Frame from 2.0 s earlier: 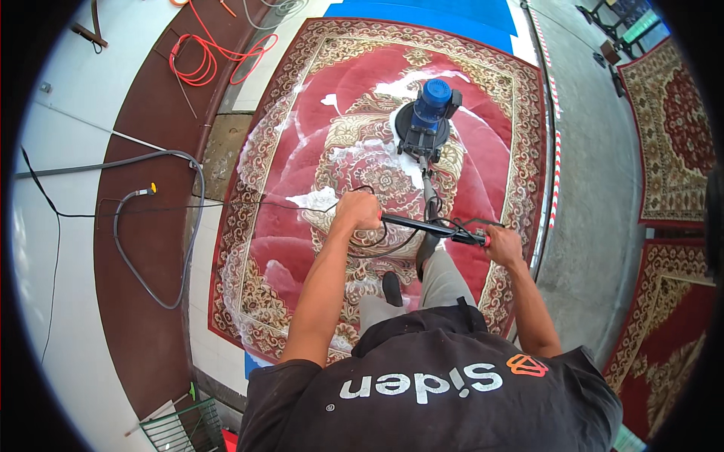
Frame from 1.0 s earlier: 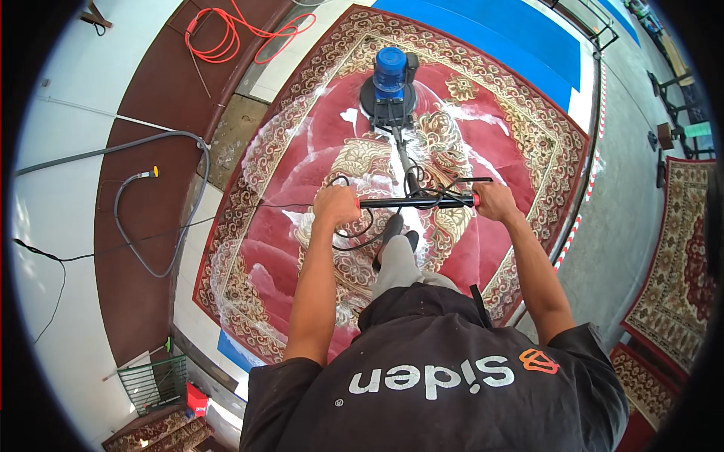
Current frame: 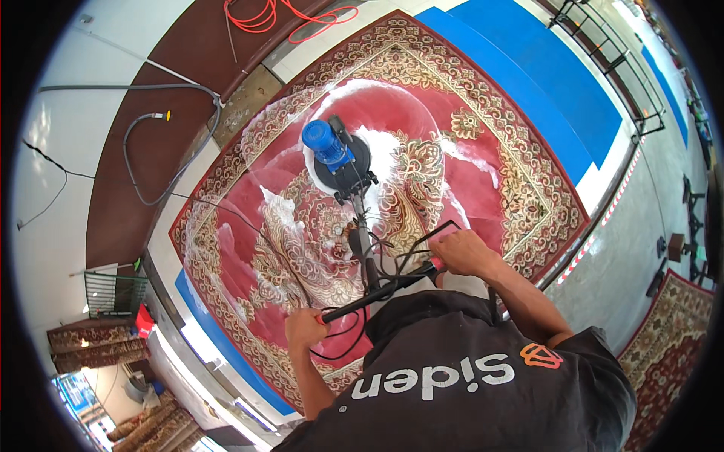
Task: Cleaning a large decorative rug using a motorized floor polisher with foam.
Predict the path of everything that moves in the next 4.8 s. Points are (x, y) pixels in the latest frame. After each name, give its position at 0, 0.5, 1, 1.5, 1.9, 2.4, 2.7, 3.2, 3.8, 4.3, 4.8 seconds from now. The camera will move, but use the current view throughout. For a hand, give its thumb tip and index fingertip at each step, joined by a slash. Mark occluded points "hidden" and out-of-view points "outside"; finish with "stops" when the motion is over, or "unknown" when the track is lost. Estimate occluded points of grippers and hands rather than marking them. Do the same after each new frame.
blue and black floor polisher: (342, 167) (393, 187) (441, 153) (452, 72) (442, 29) outside outside outside outside (326, 23) (325, 54)
left hand: (328, 324)/(320, 324) (380, 350)/(371, 350) (401, 297)/(399, 293) (423, 175)/(419, 172) (411, 93)/(409, 94) (400, 47)/(400, 50) (406, 37)/(405, 39) (407, 30)/(404, 32) (397, 56)/(396, 58) (364, 96)/(362, 101) (387, 157)/(382, 161)
right hand: (445, 257)/(440, 249) (508, 302)/(506, 294) (526, 286)/(526, 280) (542, 178)/(541, 174) (528, 101)/(525, 98) (510, 52)/(504, 49) (505, 38)/(501, 37) (493, 17)/(487, 14) (465, 13)/(460, 14) (438, 31)/(433, 32) (446, 55)/(439, 56)

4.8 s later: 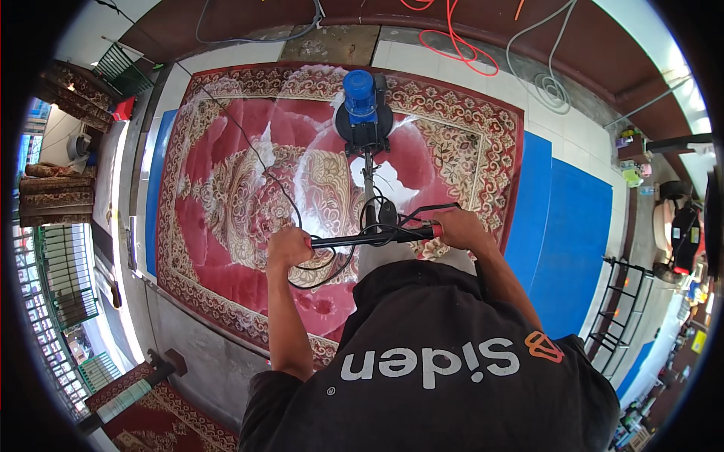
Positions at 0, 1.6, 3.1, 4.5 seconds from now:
blue and black floor polisher: (364, 123) (479, 156) (497, 103) (459, 142)
left hand: (307, 251)/(305, 247) (365, 225)/(364, 222) (441, 178)/(439, 176) (395, 302)/(389, 295)
right hand: (441, 232)/(438, 224) (481, 289)/(481, 284) (538, 214)/(536, 207) (526, 278)/(525, 271)

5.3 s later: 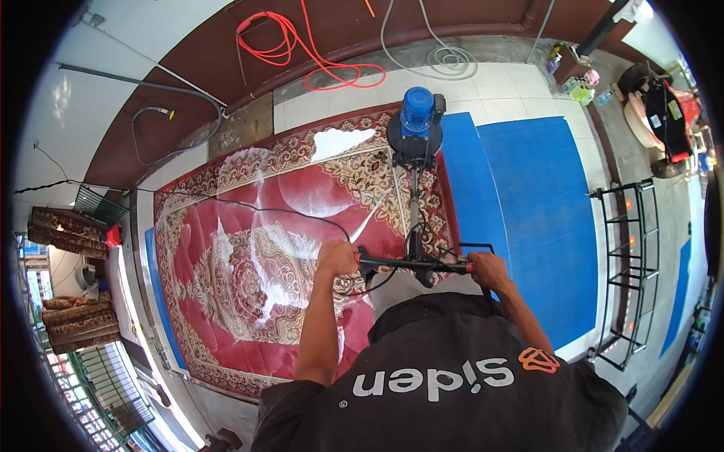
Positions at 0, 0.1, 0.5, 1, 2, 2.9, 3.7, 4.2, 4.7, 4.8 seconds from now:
blue and black floor polisher: (415, 137) (417, 130) (397, 114) (327, 127) (314, 163) (406, 128) (336, 128) (279, 145) (225, 158) (215, 162)
left hand: (353, 263)/(354, 261) (360, 250)/(359, 249) (363, 222)/(362, 220) (313, 220)/(315, 218) (297, 293)/(298, 292) (346, 233)/(345, 230) (308, 232)/(308, 232) (273, 253)/(275, 253) (226, 248)/(228, 246) (214, 247)/(216, 245)
right hand: (475, 267)/(472, 262) (477, 257)/(474, 252) (479, 220)/(475, 216) (440, 198)/(435, 189) (432, 241)/(427, 237) (471, 241)/(467, 235) (431, 225)/(428, 220) (379, 213)/(376, 210) (302, 199)/(300, 196) (284, 195)/(280, 192)

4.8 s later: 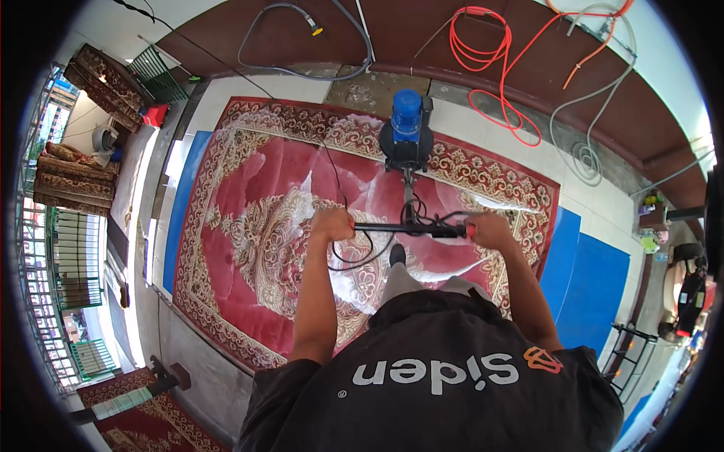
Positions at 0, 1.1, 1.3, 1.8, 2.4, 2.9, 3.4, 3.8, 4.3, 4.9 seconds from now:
blue and black floor polisher: (406, 141) (341, 165) (358, 178) (446, 212) (538, 242) (561, 265) (545, 285) (503, 293) (446, 272) (371, 224)
left hand: (348, 235)/(347, 231) (290, 288)/(287, 284) (303, 311)/(298, 308) (338, 327)/(335, 321) (424, 278)/(422, 272) (462, 271)/(460, 268) (438, 302)/(437, 299) (383, 321)/(383, 316) (330, 334)/(329, 331) (297, 314)/(299, 311)
right hand: (473, 233)/(466, 225) (418, 250)/(412, 245) (434, 289)/(433, 281) (473, 345)/(473, 337) (501, 354)/(502, 347) (501, 362)/(503, 357) (473, 387)/(477, 382) (436, 395)/(439, 389) (414, 395)/(415, 386) (406, 352)/(404, 344)

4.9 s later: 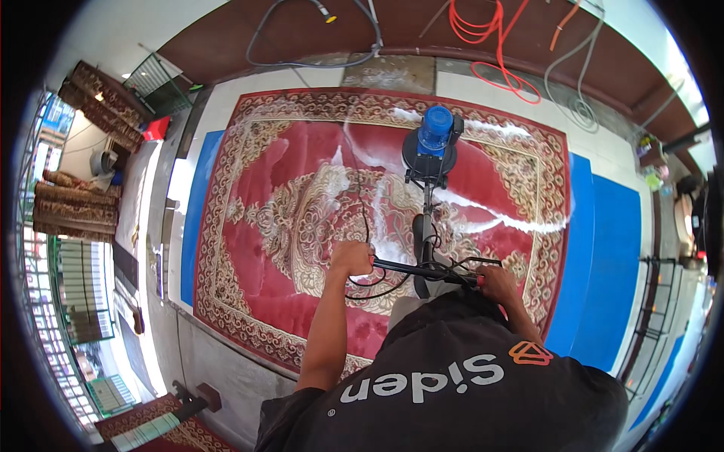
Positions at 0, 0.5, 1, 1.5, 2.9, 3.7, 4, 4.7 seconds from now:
blue and black floor polisher: (430, 155) (370, 111) (316, 86) (275, 84) (261, 81) (344, 65) (376, 68) (383, 82)
left hand: (365, 266)/(364, 263) (326, 211)/(326, 211) (280, 170)/(282, 170) (245, 168)/(246, 168) (212, 158)/(213, 157) (262, 114)/(263, 114) (284, 110)/(285, 109) (300, 160)/(299, 161)
right hand: (484, 283)/(479, 276) (442, 213)/(440, 209) (389, 157)/(382, 152) (334, 142)/(331, 139) (291, 140)/(291, 138) (350, 145)/(353, 139) (363, 161)/(369, 155) (386, 205)/(387, 203)

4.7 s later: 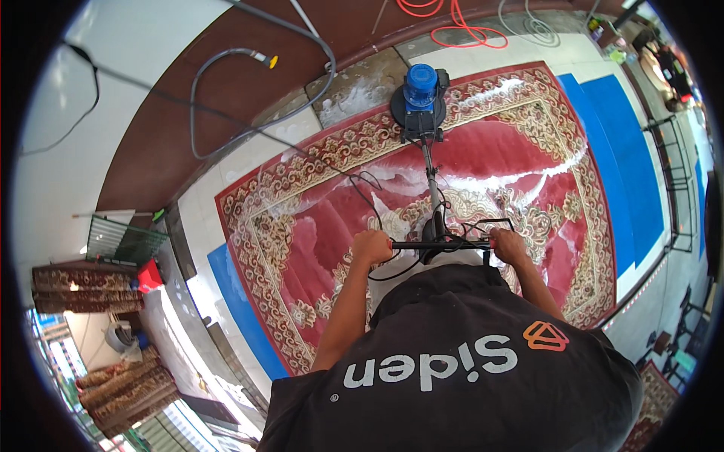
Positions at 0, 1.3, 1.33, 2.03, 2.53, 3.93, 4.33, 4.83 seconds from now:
blue and black floor polisher: (419, 113) (226, 227) (223, 227) (188, 243) (185, 261) (179, 253) (181, 273) (199, 277)
left hand: (385, 248)/(381, 247) (257, 299)/(257, 294) (254, 298)/(254, 294) (220, 294)/(221, 290) (217, 322)/(218, 319) (207, 303)/(207, 299) (219, 337)/(219, 334) (241, 369)/(240, 366)
right hand: (495, 241)/(494, 238) (319, 234)/(316, 230) (315, 233)/(312, 229) (252, 219)/(250, 217) (247, 260)/(246, 257) (239, 244)/(239, 239) (241, 279)/(240, 276) (270, 313)/(269, 308)

